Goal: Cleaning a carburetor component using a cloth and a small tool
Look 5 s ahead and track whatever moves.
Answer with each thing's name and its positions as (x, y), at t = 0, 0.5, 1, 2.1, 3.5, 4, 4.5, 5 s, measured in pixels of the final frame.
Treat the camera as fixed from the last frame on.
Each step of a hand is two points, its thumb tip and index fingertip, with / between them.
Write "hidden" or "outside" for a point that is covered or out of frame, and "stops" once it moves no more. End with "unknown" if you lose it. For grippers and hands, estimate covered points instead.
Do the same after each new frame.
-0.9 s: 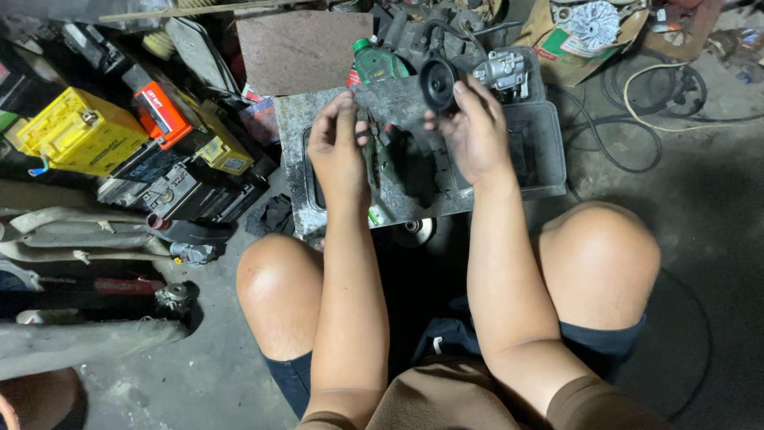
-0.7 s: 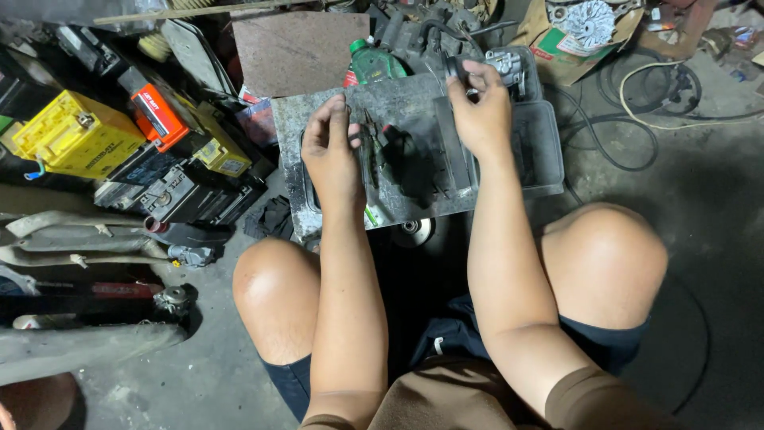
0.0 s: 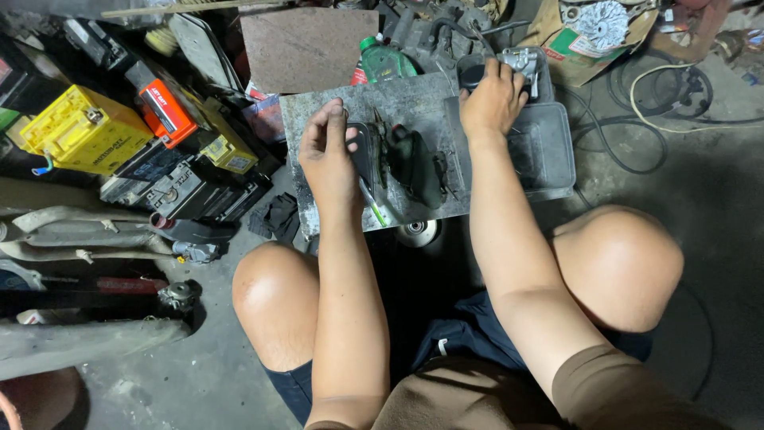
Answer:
green and white toothbrush: (371, 202) (371, 202) (362, 182) (370, 157) (364, 160) (368, 161) stops
left hand: (335, 113)/(340, 104) (343, 163)/(344, 158) (349, 193)/(348, 196) (349, 188)/(353, 186) (349, 178)/(353, 178) (351, 175)/(354, 167) (348, 179)/(351, 173) (351, 179)/(357, 172)
right hand: (468, 94)/(489, 62) (378, 164)/(386, 164) (379, 192)/(389, 192) (395, 162)/(401, 171) (396, 168)/(397, 174) (393, 175)/(395, 177) stops

